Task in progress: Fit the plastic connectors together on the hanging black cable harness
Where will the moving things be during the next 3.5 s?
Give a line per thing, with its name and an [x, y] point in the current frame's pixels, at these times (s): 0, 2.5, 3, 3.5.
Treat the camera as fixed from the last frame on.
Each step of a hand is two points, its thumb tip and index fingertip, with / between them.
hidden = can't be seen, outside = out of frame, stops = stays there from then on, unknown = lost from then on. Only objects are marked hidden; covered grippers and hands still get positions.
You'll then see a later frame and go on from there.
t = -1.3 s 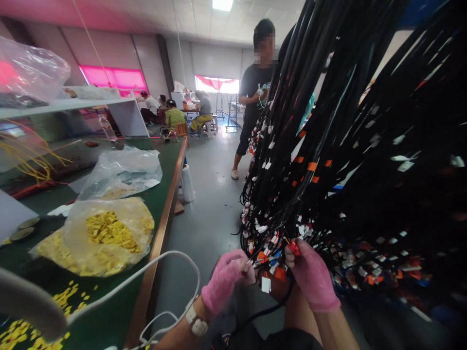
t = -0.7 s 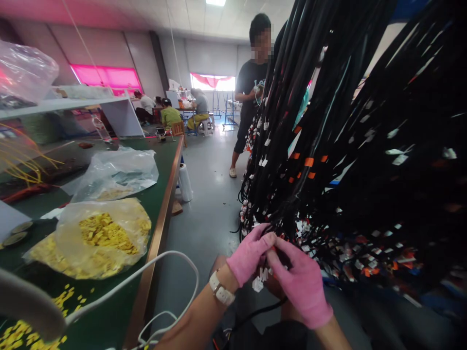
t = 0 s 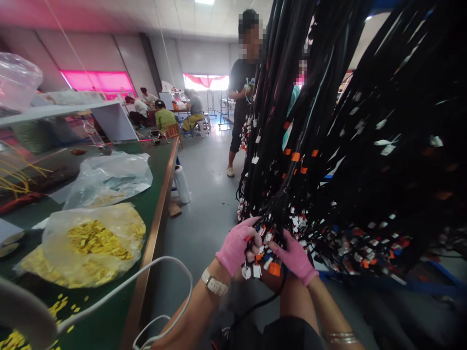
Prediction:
black cable harness end with blue, orange and white connectors: [266, 261] [297, 273] [276, 272] [282, 287]
left hand: [255, 235]/[263, 220] [272, 234]/[283, 243] [271, 237]/[267, 242] unknown
right hand: [270, 242]/[272, 231] [295, 244]/[290, 241] [287, 263]/[285, 249] [281, 260]/[278, 248]

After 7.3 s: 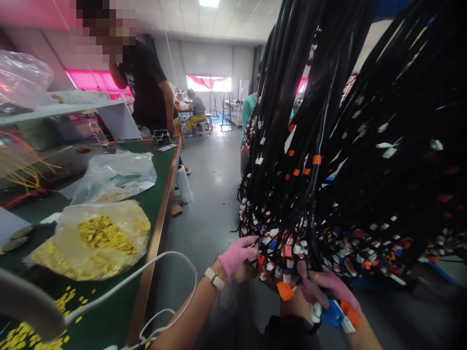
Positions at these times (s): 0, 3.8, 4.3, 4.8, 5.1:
right hand: [307, 271]/[302, 275] [274, 249]/[265, 254] [268, 256]/[263, 260] [270, 253]/[265, 262] [270, 256]/[266, 263]

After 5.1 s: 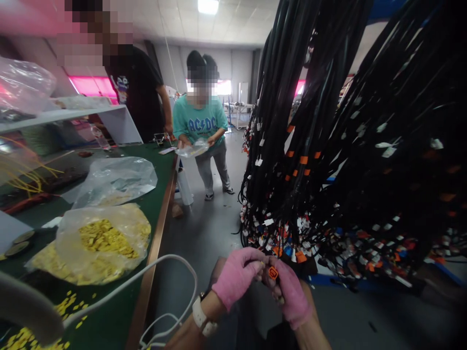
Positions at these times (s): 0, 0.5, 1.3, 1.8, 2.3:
small orange connector on black cable: [273, 273] [274, 274] [267, 280] [267, 284] hidden
left hand: [261, 266]/[269, 265] [272, 275]/[274, 284] [267, 286]/[274, 268] [267, 291]/[271, 271] [260, 262]/[263, 271]
right hand: [271, 259]/[268, 266] [271, 257]/[268, 272] [265, 263]/[264, 271] [263, 267]/[259, 275] [251, 285]/[246, 280]

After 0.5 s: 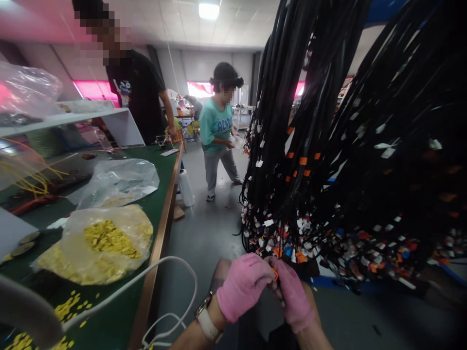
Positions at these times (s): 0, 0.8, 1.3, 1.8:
small orange connector on black cable: [275, 274] [268, 280] [268, 284] hidden
left hand: [272, 275]/[275, 284] [267, 286]/[275, 269] [267, 290]/[271, 271] [261, 262]/[264, 271]
right hand: [272, 257]/[269, 272] [266, 263]/[264, 271] [264, 267]/[260, 275] [252, 285]/[247, 280]

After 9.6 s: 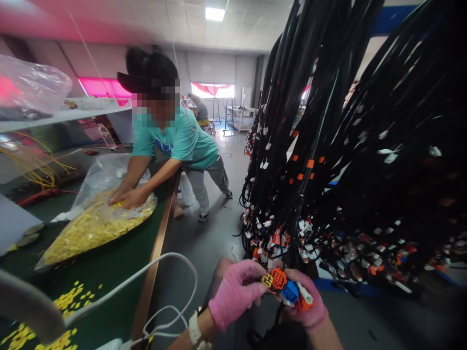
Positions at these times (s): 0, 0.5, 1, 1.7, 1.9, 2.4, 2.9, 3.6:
black cable harness end with blue, orange and white connectors: [290, 290] [286, 289] [283, 289] [279, 288] [279, 288] [278, 289] [278, 292] [275, 295]
left hand: [266, 288]/[265, 282] [265, 288]/[264, 282] [261, 279]/[261, 272] [263, 277]/[270, 274] [262, 276]/[266, 275] [262, 277]/[264, 269] [266, 287]/[270, 282] [264, 285]/[261, 282]
right hand: [289, 309]/[285, 277] [289, 307]/[285, 275] [281, 308]/[280, 275] [281, 305]/[279, 274] [277, 302]/[277, 274] [278, 302]/[278, 274] unknown

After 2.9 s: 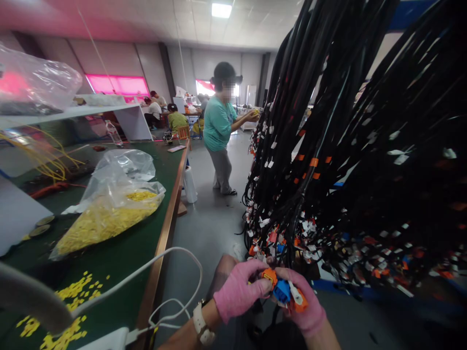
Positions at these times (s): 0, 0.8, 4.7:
black cable harness end with blue, orange and white connectors: [282, 290] [279, 292] [280, 276]
left hand: [270, 285]/[274, 279] [268, 282]/[265, 279] [261, 263]/[258, 264]

